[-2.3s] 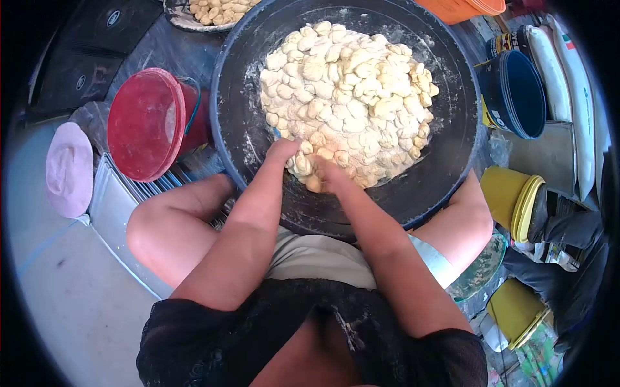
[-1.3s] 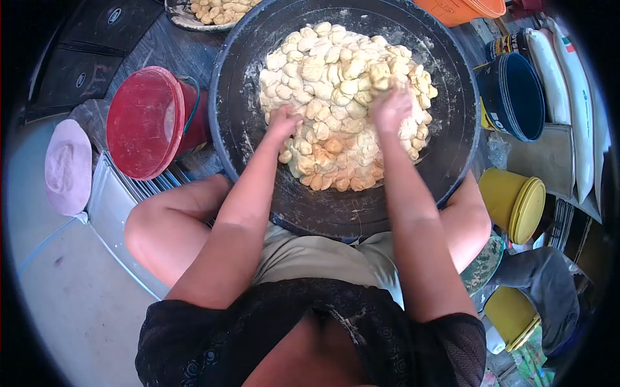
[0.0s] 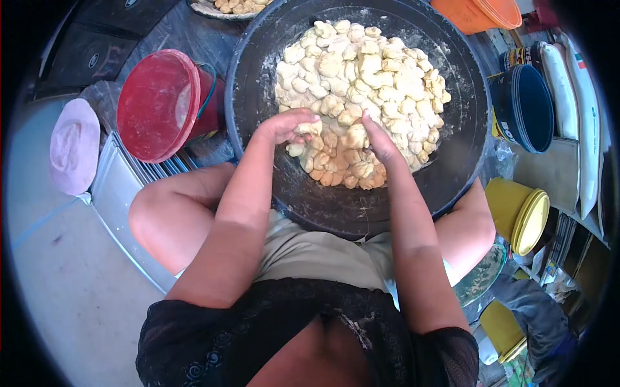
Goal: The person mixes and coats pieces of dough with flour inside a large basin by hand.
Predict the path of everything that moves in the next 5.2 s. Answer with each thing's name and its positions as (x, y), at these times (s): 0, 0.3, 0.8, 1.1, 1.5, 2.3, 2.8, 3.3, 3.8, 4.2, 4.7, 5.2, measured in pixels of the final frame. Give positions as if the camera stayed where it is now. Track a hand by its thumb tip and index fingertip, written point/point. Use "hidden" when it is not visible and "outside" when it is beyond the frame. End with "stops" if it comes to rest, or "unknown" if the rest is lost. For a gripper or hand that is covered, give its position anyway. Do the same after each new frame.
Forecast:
left hand: (318, 122)/(319, 121) (315, 117)/(322, 93) (299, 101)/(297, 95) (313, 112)/(296, 95) (303, 126)/(304, 119) (323, 138)/(309, 138) (311, 116)/(304, 114) (308, 142)/(301, 133) (327, 144)/(327, 134) (328, 131)/(333, 105) (328, 138)/(330, 126) (335, 152)/(315, 133)
right hand: (360, 114)/(356, 123) (318, 133)/(320, 109) (354, 105)/(358, 113) (317, 181)/(311, 167) (355, 144)/(357, 128) (330, 169)/(346, 154) (316, 163)/(343, 162) (311, 168)/(324, 149) (339, 163)/(343, 158) (344, 125)/(346, 113) (335, 165)/(335, 151) (345, 165)/(341, 164)

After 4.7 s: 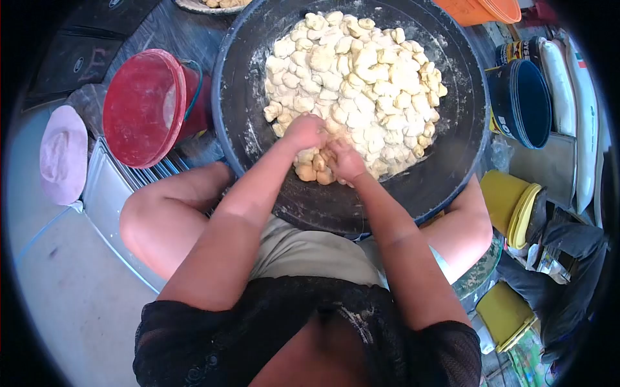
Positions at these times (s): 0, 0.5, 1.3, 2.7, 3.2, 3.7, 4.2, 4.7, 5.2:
handful of dough pieces: hidden hidden hidden hidden hidden (316, 167) (315, 161) (318, 134) hidden
left hand: (321, 135)/(323, 122) (328, 149)/(307, 129) (315, 143)/(293, 118) (327, 157)/(311, 136) (308, 131)/(294, 121) (319, 147)/(308, 137) (300, 181)/(310, 140) (309, 139)/(315, 113) outside
right hand: (329, 162)/(328, 147) (340, 163)/(335, 161) (305, 174)/(316, 154) (320, 185)/(320, 172) (322, 152)/(339, 144) (337, 149)/(345, 150) (302, 185)/(334, 148) (318, 142)/(331, 121) outside

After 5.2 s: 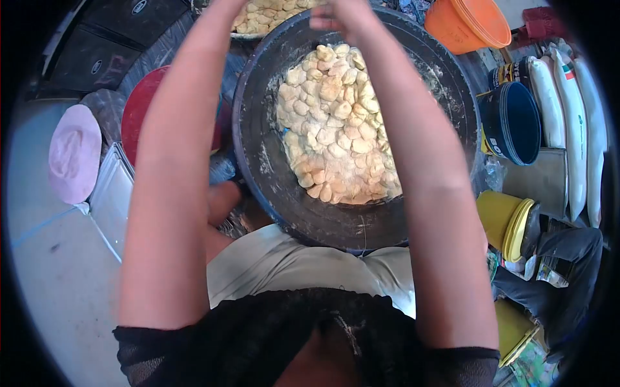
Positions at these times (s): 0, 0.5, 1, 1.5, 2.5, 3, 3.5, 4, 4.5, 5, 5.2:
pile of floured dough pieces: (349, 126) (358, 121) (357, 122) (357, 124) (359, 125) (372, 128) (373, 136) (371, 132) (361, 125) stops
left hand: outside (317, 167)/(312, 161) (322, 171)/(308, 162) (314, 162)/(299, 158) (328, 158)/(332, 173) (349, 122)/(352, 116) (342, 121)/(351, 109) (317, 120)/(322, 108) (307, 133)/(291, 125) (306, 119)/(296, 113) (308, 139)/(288, 130)
right hand: (307, 23)/(310, 19) (314, 193)/(314, 173) (327, 197)/(338, 190) (330, 177)/(327, 184) (353, 174)/(334, 174) (372, 135)/(368, 124) (378, 120)/(383, 106) (374, 120)/(379, 115) (333, 167)/(331, 156) (328, 154)/(338, 137) (317, 201)/(313, 187)

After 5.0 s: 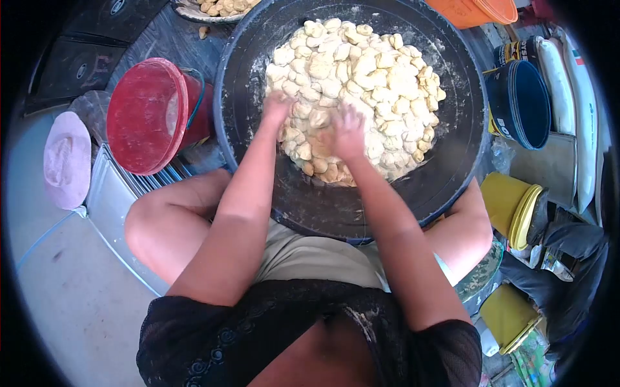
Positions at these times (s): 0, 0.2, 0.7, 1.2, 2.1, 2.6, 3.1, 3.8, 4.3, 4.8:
left hand: (296, 99)/(285, 93) (300, 121)/(280, 112) (296, 75)/(285, 67) (309, 90)/(305, 82) (297, 120)/(289, 100) (295, 84)/(297, 83) (288, 100)/(281, 89) (287, 107)/(285, 100) (315, 115)/(316, 107) (319, 106)/(317, 97)
right hand: (321, 136)/(331, 117) (312, 186)/(307, 172) (311, 69)/(314, 56) (306, 60)/(307, 50) (310, 124)/(299, 114) (324, 137)/(319, 106) (309, 126)/(303, 115) (310, 87)/(301, 74) (340, 108)/(335, 101) (336, 104)/(331, 95)

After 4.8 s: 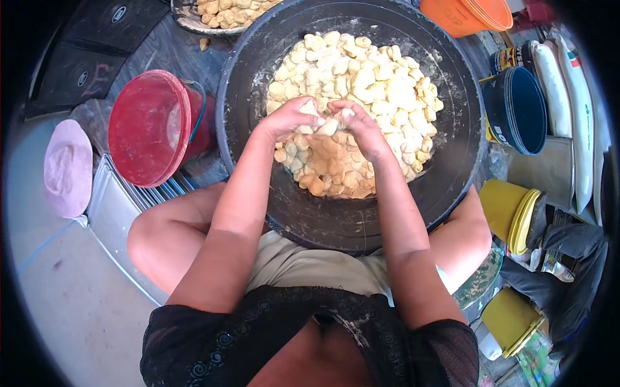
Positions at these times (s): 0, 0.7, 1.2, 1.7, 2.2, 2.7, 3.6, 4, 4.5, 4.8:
left hand: (320, 121)/(318, 112) (313, 111)/(321, 117) (326, 118)/(326, 119) (322, 127)/(316, 113) (323, 98)/(314, 86) (355, 102)/(341, 71) (340, 83)/(346, 69) (326, 108)/(328, 97) (344, 99)/(345, 85) (333, 94)/(330, 83)
right hand: (337, 118)/(333, 110) (324, 132)/(323, 114) (324, 124)/(332, 110) (333, 114)/(328, 106) (333, 124)/(335, 104) (396, 76)/(415, 71) (351, 124)/(347, 109) (359, 101)/(364, 91) (362, 126)/(358, 114) (414, 84)/(423, 73)

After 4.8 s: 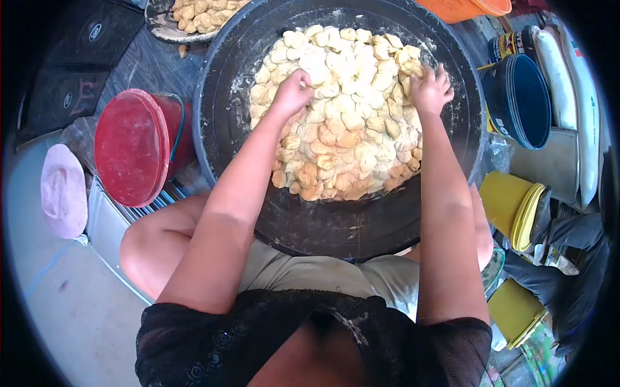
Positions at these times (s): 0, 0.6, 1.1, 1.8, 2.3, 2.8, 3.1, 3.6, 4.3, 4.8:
handful of flour: hidden hidden hidden hidden (461, 278) (475, 268) (483, 262) (410, 112) hidden hidden
left hand: (317, 95)/(313, 82) (331, 87)/(329, 74) (306, 86)/(307, 79) (197, 145)/(209, 117) (473, 305)/(479, 299) (491, 267)/(492, 261) (428, 178)/(429, 176) (390, 90)/(413, 106) (298, 78)/(294, 81) (287, 107)/(277, 93)
right hand: (406, 78)/(415, 65) (340, 94)/(338, 72) (382, 69)/(387, 53) (414, 152)/(411, 126) (464, 271)/(460, 270) (447, 233)/(443, 231) (493, 250)/(491, 250) (417, 97)/(419, 86) (373, 54)/(368, 62) (301, 146)/(296, 138)

